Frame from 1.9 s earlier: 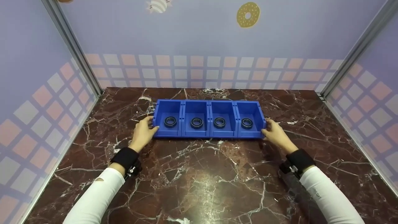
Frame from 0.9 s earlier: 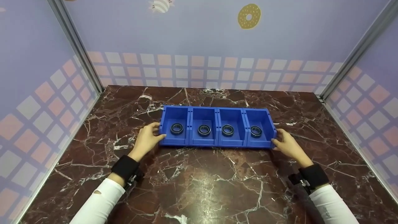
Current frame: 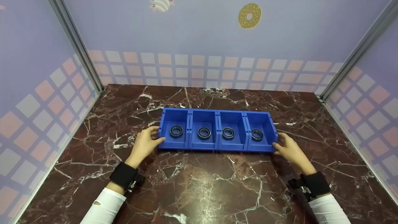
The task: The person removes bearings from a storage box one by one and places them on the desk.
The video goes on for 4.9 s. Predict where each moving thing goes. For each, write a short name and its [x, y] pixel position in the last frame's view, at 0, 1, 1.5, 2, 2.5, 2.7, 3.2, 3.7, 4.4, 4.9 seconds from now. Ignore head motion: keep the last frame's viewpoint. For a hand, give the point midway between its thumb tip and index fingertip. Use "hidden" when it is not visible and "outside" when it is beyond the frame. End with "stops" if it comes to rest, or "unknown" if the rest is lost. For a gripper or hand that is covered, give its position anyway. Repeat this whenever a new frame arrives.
right hand: [272, 137] [272, 137] [273, 129] [265, 126] [253, 128] [252, 129] [252, 132] stops

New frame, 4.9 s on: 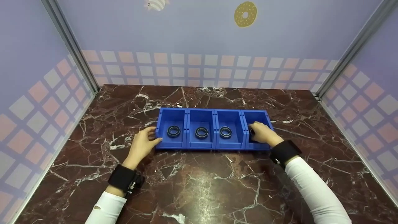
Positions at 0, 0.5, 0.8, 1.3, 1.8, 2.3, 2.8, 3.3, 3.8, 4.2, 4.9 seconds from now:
black and silver ball bearing: [253, 132] [254, 131] [254, 129] [254, 127] [256, 124] [257, 123] [259, 123] [261, 126] [264, 130] [265, 136] [267, 148]
right hand: [250, 133] [249, 132] [249, 130] [249, 125] [250, 123] [250, 123] [251, 123] [254, 125] [255, 130] [257, 136] [259, 147]

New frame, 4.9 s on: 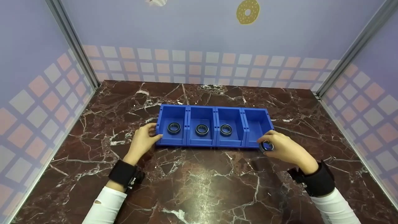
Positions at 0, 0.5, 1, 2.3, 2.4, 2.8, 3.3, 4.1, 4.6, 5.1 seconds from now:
black and silver ball bearing: [267, 146] [267, 154] [267, 162] [264, 173] stops
right hand: [259, 145] [258, 154] [258, 161] [255, 173] [255, 174] [255, 174] [255, 174] [255, 173] [256, 168] [259, 157]

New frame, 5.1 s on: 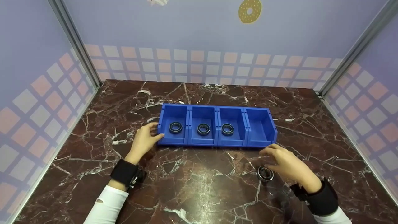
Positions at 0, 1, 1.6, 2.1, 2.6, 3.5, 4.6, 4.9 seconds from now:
right hand: [260, 157] [253, 137] [245, 128] [237, 124] [231, 122] [224, 124] [224, 128] [225, 129]

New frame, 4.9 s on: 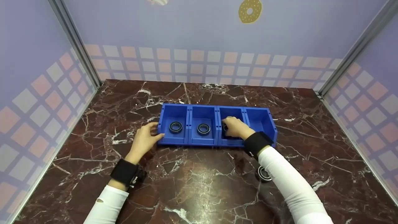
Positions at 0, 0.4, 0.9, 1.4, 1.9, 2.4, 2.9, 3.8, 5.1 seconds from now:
black and silver ball bearing: [226, 128] [226, 128] [226, 128] [226, 127] [227, 126] [227, 123] [228, 121] [229, 118] [232, 118]
right hand: [225, 129] [225, 129] [225, 129] [225, 129] [224, 127] [222, 124] [223, 121] [224, 119] [226, 118]

